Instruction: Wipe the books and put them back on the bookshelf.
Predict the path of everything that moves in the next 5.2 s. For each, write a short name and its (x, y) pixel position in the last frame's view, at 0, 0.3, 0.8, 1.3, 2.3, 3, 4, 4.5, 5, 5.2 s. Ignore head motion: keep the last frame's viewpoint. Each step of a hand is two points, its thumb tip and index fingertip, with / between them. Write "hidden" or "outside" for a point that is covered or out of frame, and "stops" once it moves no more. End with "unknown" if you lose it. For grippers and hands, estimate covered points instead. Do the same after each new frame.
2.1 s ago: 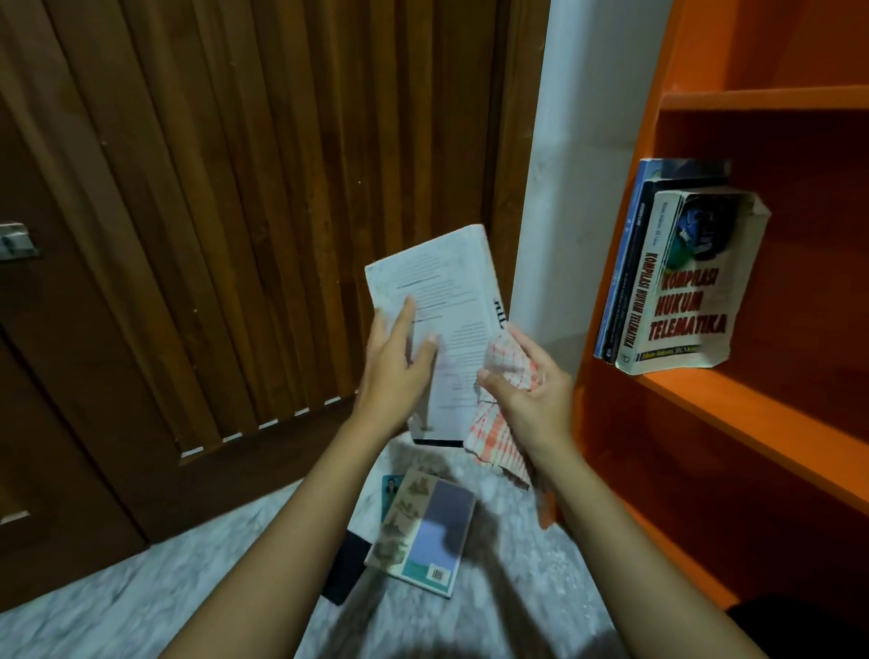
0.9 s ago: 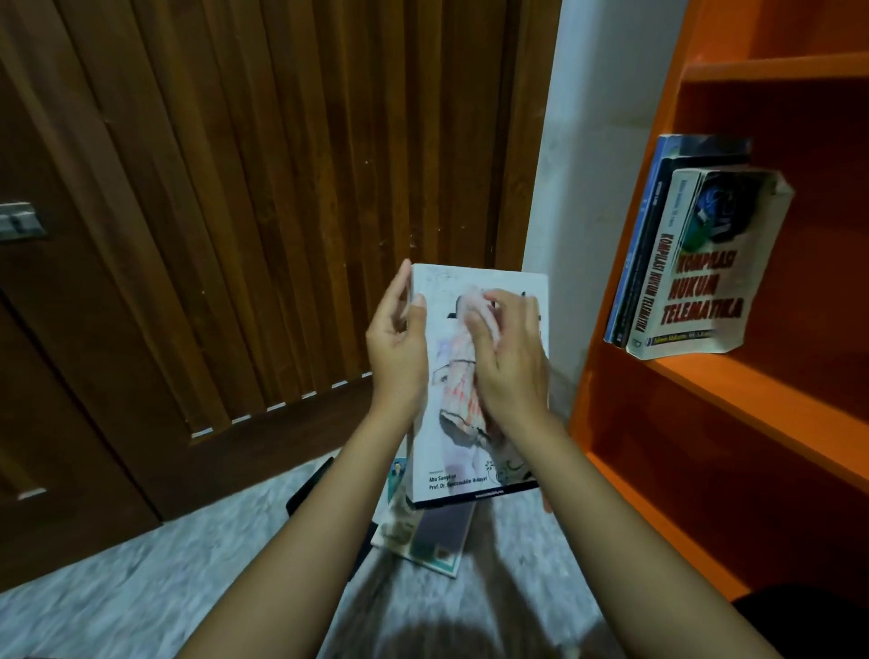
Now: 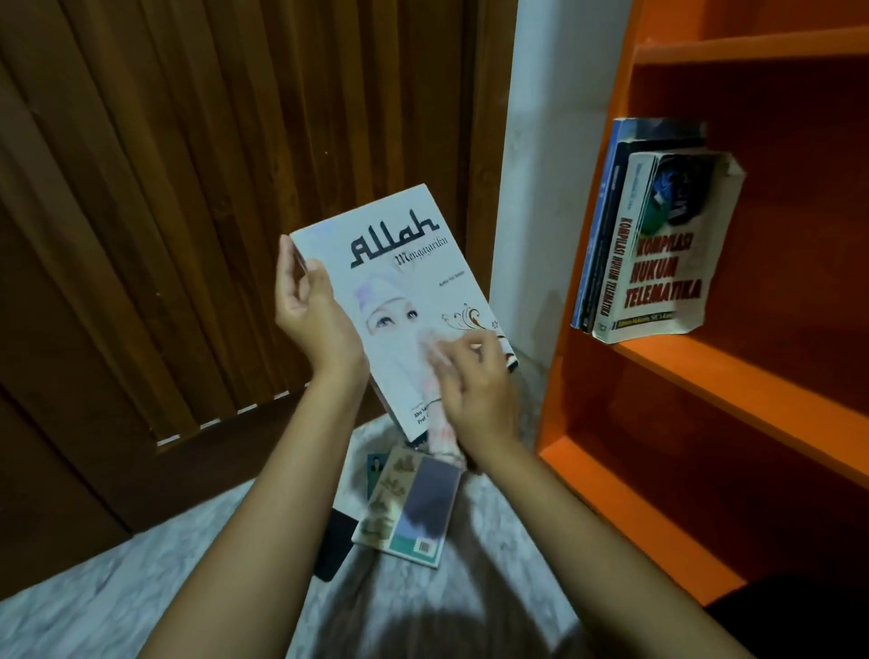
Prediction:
white book titled Allah: (405, 310) (373, 301) (481, 326) (695, 264) (689, 242) (697, 239) hidden hidden hidden (685, 246)
red and white checked cloth: (437, 401) (408, 451) (547, 351) (710, 318) (695, 303) (716, 293) (447, 515) (433, 546) (448, 479) (467, 437)
lavender and green book titled kolam hias: (409, 505) (409, 505) (409, 505) (409, 505) (409, 505) (409, 505) (409, 505) (394, 459) (370, 390) (366, 352)
left hand: (314, 264)/(291, 242) (278, 278)/(254, 260) (413, 247)/(395, 217) (699, 191)/(634, 142) (675, 225)/(644, 156) (671, 213)/(646, 146) (367, 457)/(361, 457) (373, 513)/(369, 513) (353, 430)/(358, 433) (355, 377)/(357, 368)
right hand: (438, 359)/(434, 352) (401, 414)/(400, 401) (545, 277)/(537, 263) (762, 237)/(750, 234) (729, 246)/(739, 234) (754, 230)/(767, 208) (433, 468)/(431, 476) (438, 499)/(438, 500) (437, 439)/(435, 430) (457, 395)/(451, 383)

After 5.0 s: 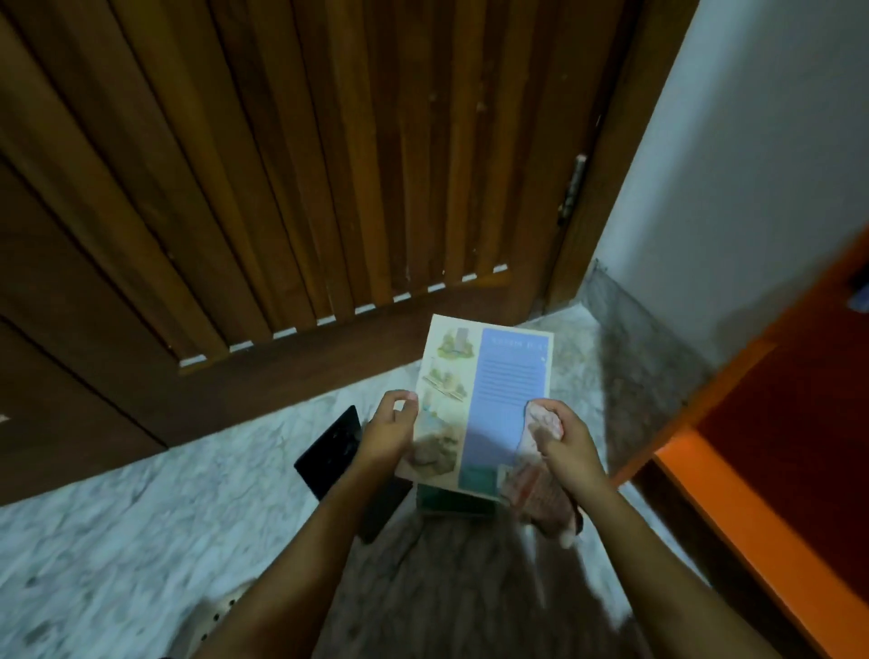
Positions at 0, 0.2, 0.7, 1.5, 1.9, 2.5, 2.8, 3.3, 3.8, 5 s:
red and white checked cloth: (538, 482) (592, 452) (711, 466) (800, 249) (839, 282) (700, 400) (729, 386) (802, 410) (847, 351) (661, 490)
lavender and green book titled kolam hias: (478, 408) (520, 378) (678, 400) hidden hidden hidden hidden hidden hidden (764, 410)
left hand: (414, 395)/(420, 398) (431, 339)/(432, 319) (502, 299)/(490, 221) (742, 193)/outside (731, 213)/(771, 21) (681, 219)/(696, 64) (673, 201)/(629, 75) (669, 199)/(675, 46) (703, 228)/(709, 78) (681, 244)/(547, 105)
right hand: (528, 423)/(526, 410) (584, 383)/(578, 364) (731, 336)/(734, 309) outside outside (828, 176)/(797, 173) (856, 246)/(826, 248) outside outside (673, 431)/(651, 388)

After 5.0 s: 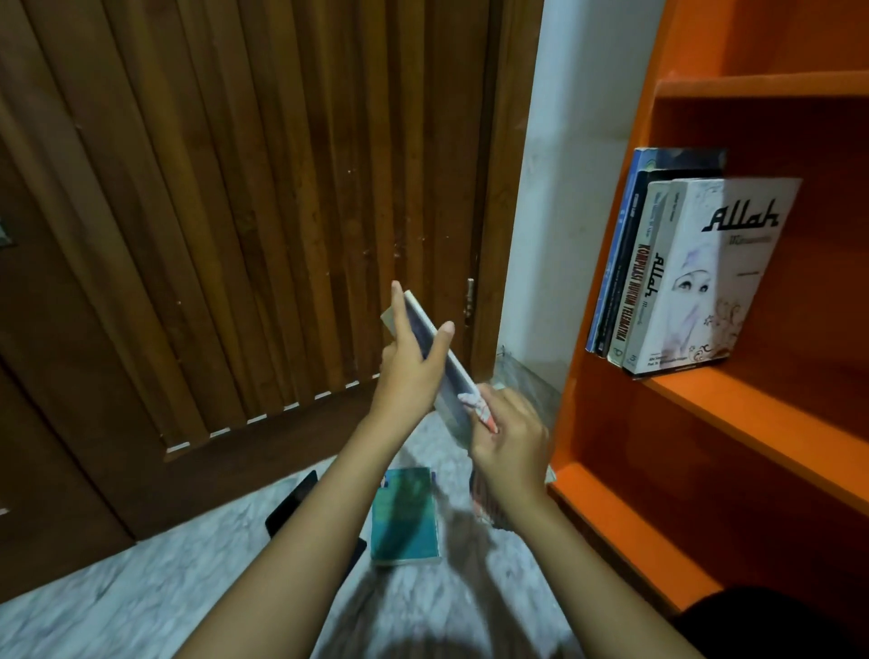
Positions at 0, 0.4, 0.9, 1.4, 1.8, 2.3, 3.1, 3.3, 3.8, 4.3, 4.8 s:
red and white checked cloth: (481, 442) (468, 448) (459, 346) (466, 370) (460, 412) (447, 434) (519, 466) (592, 408) (751, 364) (733, 347) (710, 360)
lavender and green book titled kolam hias: (441, 360) (441, 334) (484, 386) (491, 383) (496, 372) (469, 354) (464, 358) (547, 348) (748, 298) (739, 282) (728, 279)
left hand: (450, 321)/(395, 275) (383, 299)/(353, 259) (419, 308)/(413, 268) (430, 303)/(423, 266) (433, 298)/(426, 265) (398, 297)/(388, 269) (389, 287)/(380, 255) (479, 261)/(466, 222) (752, 272)/(680, 192) (735, 282)/(686, 207) (698, 279)/(685, 217)
right hand: (479, 409)/(471, 392) (471, 373)/(457, 365) (452, 262)/(454, 267) (486, 287)/(487, 297) (472, 327)/(476, 337) (458, 358)/(461, 366) (543, 388)/(542, 396) (621, 326)/(616, 316) (832, 287)/(837, 277) (800, 283)/(807, 271) (757, 302)/(765, 285)

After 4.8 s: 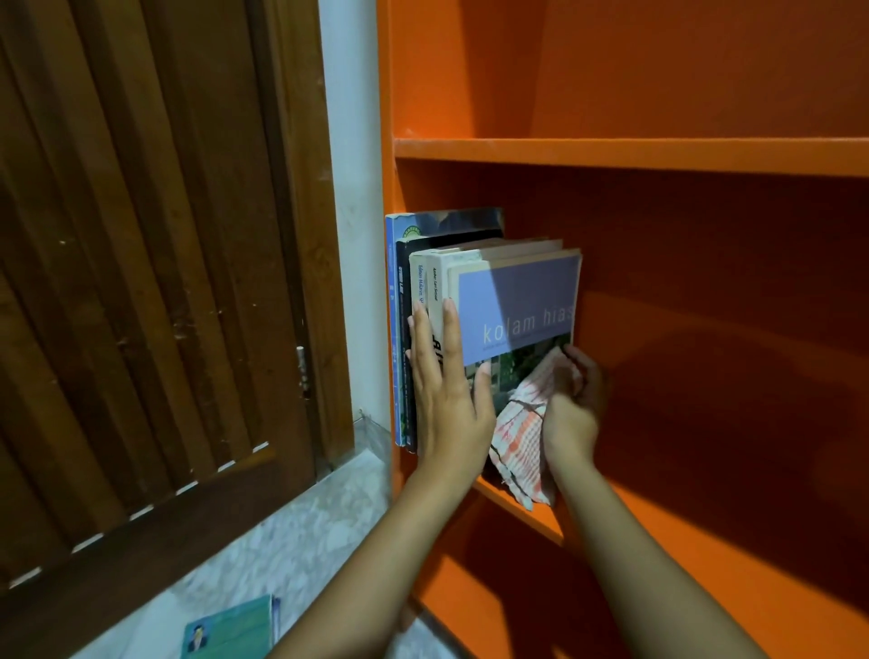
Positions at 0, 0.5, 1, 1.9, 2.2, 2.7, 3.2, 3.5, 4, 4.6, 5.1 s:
red and white checked cloth: (525, 435) (529, 432) (388, 440) outside outside outside outside (227, 654) (216, 647) outside (236, 472)
teal book titled Arbitrase Online: (230, 632) (230, 632) (228, 647) outside outside outside (219, 646) (201, 582) (199, 529) (180, 527) (204, 519)
left hand: (484, 359)/(446, 297) (470, 359)/(443, 290) (303, 371)/(304, 325) outside outside outside/(182, 653) (170, 643)/(174, 619) (131, 607)/(124, 576) (98, 592)/(81, 541) (63, 594)/(33, 548) (61, 580)/(46, 513)
right hand: (558, 365)/(560, 347) (565, 360)/(561, 340) (410, 333)/(400, 330) outside/(273, 658) outside outside outside (242, 602)/(250, 582) (214, 593)/(234, 567) (202, 609)/(213, 545) (227, 397)/(242, 377)

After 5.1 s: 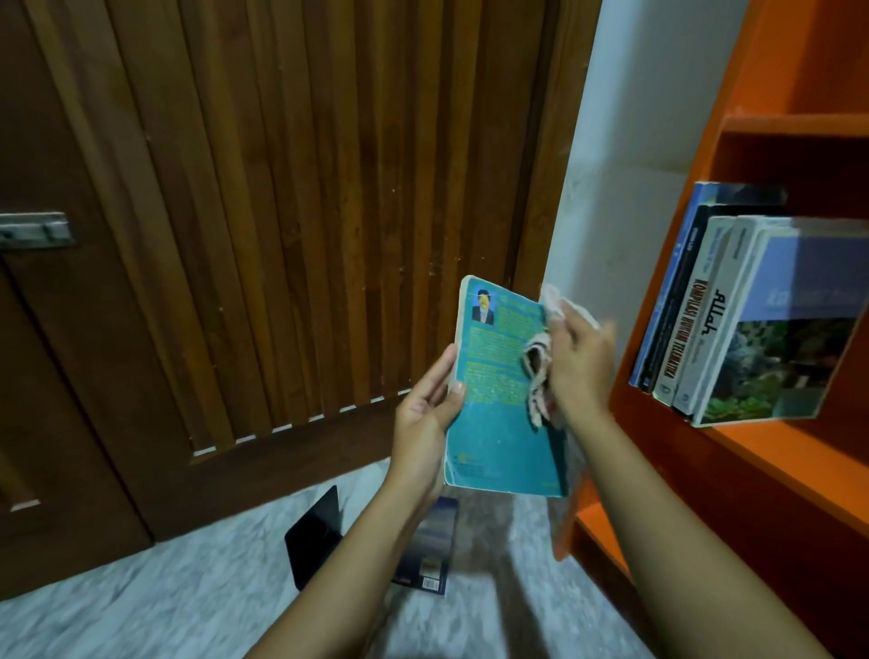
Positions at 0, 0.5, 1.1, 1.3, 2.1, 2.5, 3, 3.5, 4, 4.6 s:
red and white checked cloth: (543, 360) (531, 386) (497, 432) (459, 453) (525, 433) (526, 439) (491, 469) (477, 445) (485, 409) (507, 398)
teal book titled Arbitrase Online: (505, 390) (489, 358) (455, 334) (451, 327) (483, 370) (485, 387) (474, 384) (473, 327) (488, 445) (492, 439)
left hand: (467, 388)/(460, 348) (458, 368)/(447, 330) (428, 351)/(412, 319) (415, 346)/(400, 315) (429, 372)/(424, 333) (446, 372)/(435, 330) (490, 349)/(459, 312) (411, 314)/(379, 281) (435, 350)/(436, 318) (433, 341)/(440, 312)
right hand: (556, 304)/(553, 295) (540, 340)/(538, 328) (509, 387)/(506, 370) (459, 426)/(453, 400) (521, 400)/(542, 369) (525, 409)/(546, 371) (495, 455)/(508, 398) (495, 406)/(481, 378) (507, 351)/(500, 323) (515, 360)/(512, 325)

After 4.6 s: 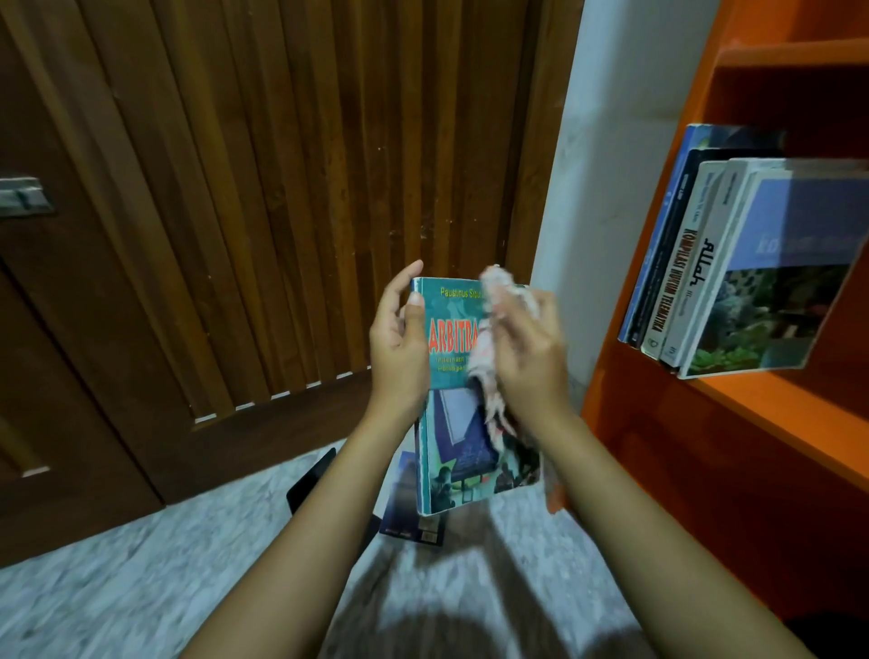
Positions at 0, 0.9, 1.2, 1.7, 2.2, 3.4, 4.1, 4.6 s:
red and white checked cloth: (492, 353) (490, 434) (510, 433) (735, 420) (795, 375) (768, 370) (734, 328) (481, 479)
teal book titled Arbitrase Online: (475, 391) (421, 340) (449, 337) (701, 329) (800, 296) (790, 287) (864, 211) (864, 211)
left hand: (415, 297)/(421, 267) (341, 294)/(336, 274) (376, 268)/(377, 249) (636, 221)/(656, 194) (753, 214)/(764, 177) (773, 242)/(739, 183) (676, 225)/(661, 197) (412, 401)/(412, 398)
right hand: (500, 314)/(496, 280) (491, 398)/(496, 370) (512, 393)/(516, 360) (726, 363)/(748, 306) (811, 330)/(847, 285) (793, 324)/(823, 293) (748, 257)/(764, 206) (468, 445)/(463, 418)

